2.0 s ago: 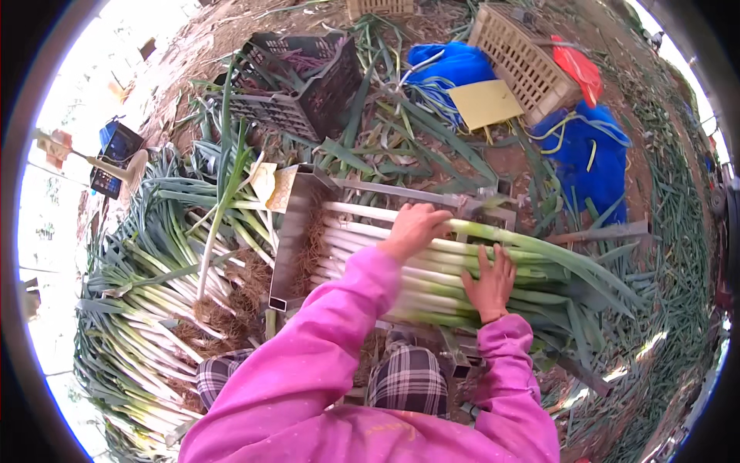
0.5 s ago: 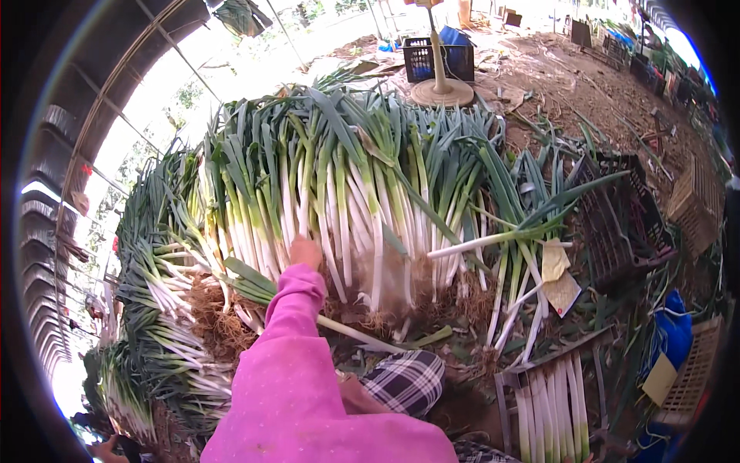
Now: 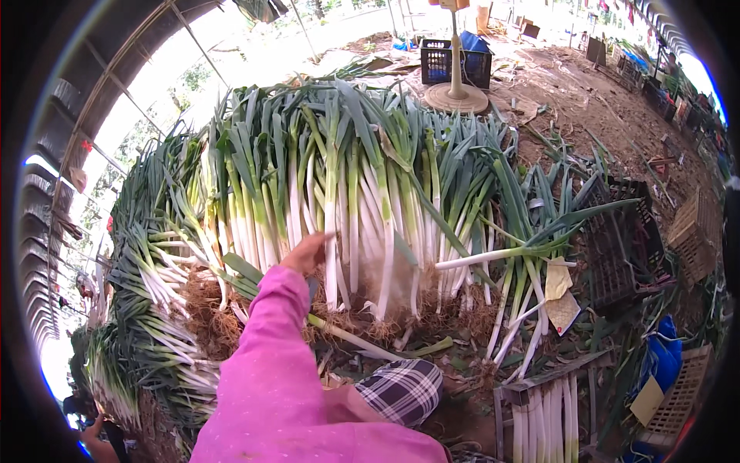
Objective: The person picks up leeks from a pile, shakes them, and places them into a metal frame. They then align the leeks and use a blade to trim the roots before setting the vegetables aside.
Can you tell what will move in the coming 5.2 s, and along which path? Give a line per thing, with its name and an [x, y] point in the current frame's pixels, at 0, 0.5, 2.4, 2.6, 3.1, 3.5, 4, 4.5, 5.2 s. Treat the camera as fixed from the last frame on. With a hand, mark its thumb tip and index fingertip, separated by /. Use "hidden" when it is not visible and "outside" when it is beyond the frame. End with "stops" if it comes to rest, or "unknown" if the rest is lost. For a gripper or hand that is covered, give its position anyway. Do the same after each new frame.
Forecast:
long leek: [331, 191] [273, 164] hidden hidden [574, 458] [580, 448] [579, 452] [588, 455] [583, 461]
left hand: [336, 235]/[334, 235] [268, 189]/[268, 192] unknown
right hand: outside outside/[574, 461] [555, 450]/[581, 448] [554, 454]/[578, 455] [549, 456]/[566, 459] [548, 460]/[572, 461] outside stops

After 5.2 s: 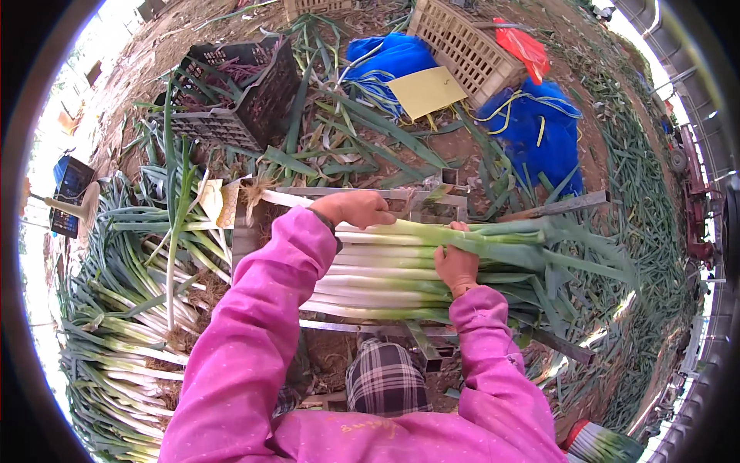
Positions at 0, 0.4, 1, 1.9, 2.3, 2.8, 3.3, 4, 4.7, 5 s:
long leek: [419, 231] [424, 214] [417, 217] [459, 219] [402, 214] stops
thick leek with roots: [176, 228] [176, 228] [176, 228] [176, 228] [176, 228] [176, 228] [176, 228] [176, 228] [176, 228] [191, 230]
left hand: [392, 221]/[381, 218] [387, 219]/[384, 208] [375, 216]/[373, 209] [389, 218]/[384, 212] [375, 223]/[367, 215] [328, 219]/[316, 198] [225, 282]/[224, 265] [246, 415]/[244, 411] [184, 305]/[181, 304] [194, 298]/[193, 301]
right hand: [440, 245]/[446, 225] [440, 245]/[446, 227] [440, 248]/[446, 228] [607, 248]/[599, 239] [635, 243]/[638, 239] [421, 248]/[430, 214] [449, 259]/[456, 235] [451, 291]/[470, 275] [295, 276]/[277, 246] [350, 222]/[368, 189]

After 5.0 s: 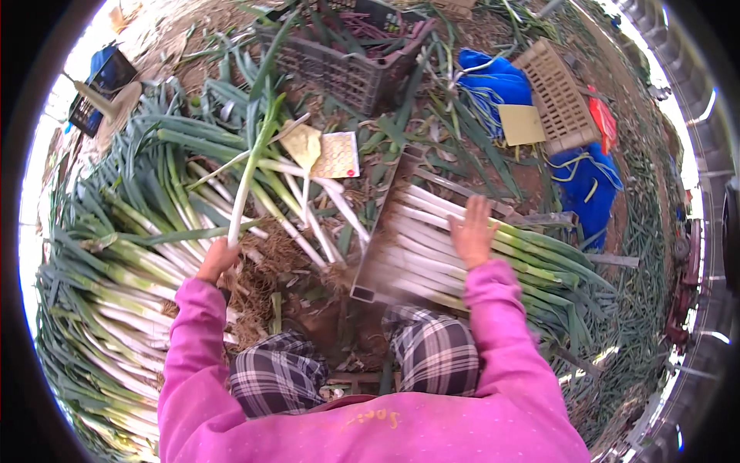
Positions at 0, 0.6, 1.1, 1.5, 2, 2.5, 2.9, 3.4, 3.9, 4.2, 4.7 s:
thick leek with roots: [251, 168] [268, 161] [211, 133] [269, 154] [270, 148] [232, 176] [140, 176] [229, 139] [567, 113] [606, 167] [601, 169]
thin leek: hidden hidden [306, 186] [306, 186] [293, 168] [345, 171] [511, 6] hidden hidden hidden hidden
thin pale stalk strip: [220, 170] [220, 170] [220, 170] [220, 170] [220, 170] [220, 170] [220, 170] [220, 170] [244, 167] [223, 149] outside
left hand: [235, 245]/[230, 248] [260, 230]/[260, 232] [246, 206]/[239, 202] [296, 198]/[290, 196] [298, 201]/[295, 200] [232, 262]/[246, 252] [192, 277]/[198, 257] [303, 287]/[292, 254] [263, 163]/[260, 143] [240, 135]/[244, 124] outside
right hand: [448, 216]/[472, 193] [425, 224]/[456, 201] [425, 230]/[461, 204] [419, 234]/[455, 206] [429, 224]/[453, 199] [347, 156]/[341, 150] [588, 27]/[583, 16] [273, 230]/[268, 218] [552, 247]/[526, 204] [605, 234]/[590, 210] [595, 248]/[580, 221]

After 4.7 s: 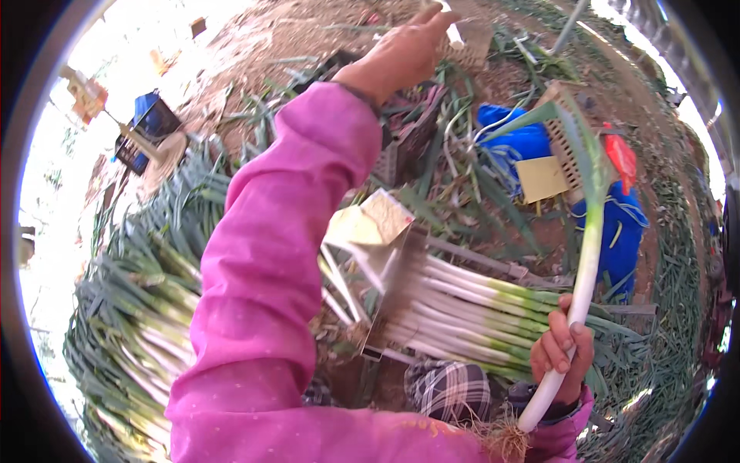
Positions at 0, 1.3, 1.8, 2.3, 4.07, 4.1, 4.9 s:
thick leek with roots: [593, 237] [420, 232] [465, 240] [462, 260] [430, 303] [436, 302] [425, 380]
leek with roots: hidden [454, 240] [490, 279] [479, 261] hidden hidden [402, 338]
leek with roots: [322, 201] [322, 201] [340, 210] [301, 223] hidden hidden [418, 363]
left hand: [440, 48]/[456, 27] [359, 288]/[366, 282] [392, 277]/[387, 272] [313, 260]/[314, 245] [550, 406]/[578, 360] [514, 395]/[518, 358] [377, 445]/[366, 438]
right hand: [580, 317]/[566, 293] [414, 311]/[405, 272] [447, 317]/[451, 283] [438, 314]/[431, 313] [403, 320]/[392, 308] [410, 322]/[399, 310] [416, 355]/[394, 338]

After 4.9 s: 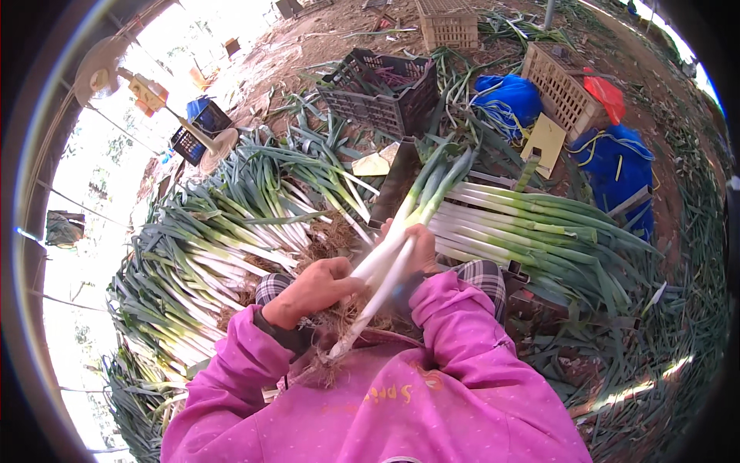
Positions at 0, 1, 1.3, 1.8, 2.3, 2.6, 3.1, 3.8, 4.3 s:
thick leek with roots: [410, 237] [371, 258] [449, 216] [518, 215] [498, 217] stops
leek with roots: [400, 226] [363, 231] [422, 146] [519, 197] [507, 200] stops
leek with roots: [407, 229] [371, 242] [444, 182] [519, 206] [503, 208] stops
small bunch of leeks: [341, 197] [341, 197] [341, 197] [341, 197] [341, 197] [344, 192] [347, 199] [351, 204] [272, 133]
left hand: [361, 280]/[355, 281] [329, 338]/[309, 300] [328, 260]/[313, 213] [442, 190]/[459, 170] [402, 178]/[406, 174] [366, 208]/[368, 207] [381, 230]/[382, 228] [384, 241]/[388, 238] [273, 132]/[275, 124]
right hand: [407, 228]/[390, 219] [391, 234]/[370, 212] [471, 175]/[450, 116] [589, 240]/[576, 237] [564, 248]/[562, 266] [530, 196]/[530, 209] [463, 216]/[466, 216] [459, 232]/[460, 232] [435, 246]/[435, 239]

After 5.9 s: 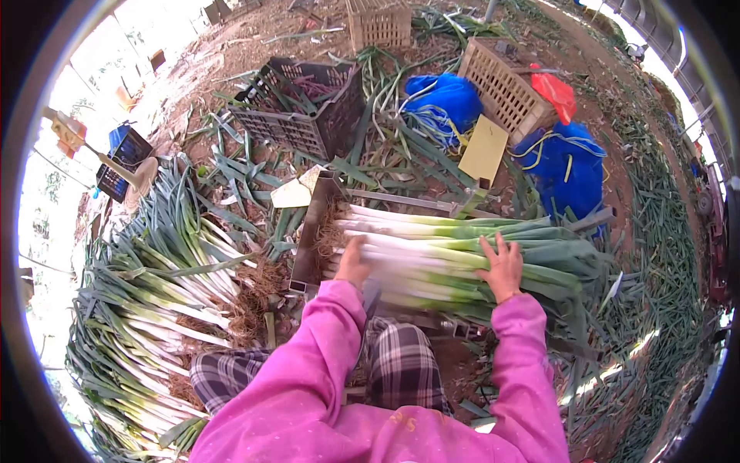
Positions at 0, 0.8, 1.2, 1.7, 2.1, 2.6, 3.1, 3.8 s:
small bunch of leeks: [445, 245] [492, 262] [469, 258] [477, 283] [478, 275] [477, 274] [465, 273] [482, 272]
left hand: [392, 239]/[391, 234] [413, 253]/[405, 228] [403, 251]/[401, 235] [385, 289]/[390, 278] [399, 289]/[397, 268] [428, 285]/[447, 266] [429, 296]/[438, 274] [418, 251]/[418, 249]
right hand: [503, 278]/[508, 245] [574, 315]/[594, 281] [565, 276]/[572, 257] [503, 330]/[504, 317] [502, 326]/[505, 312] [516, 262]/[521, 243] [509, 296]/[514, 287] [512, 299]/[517, 291]

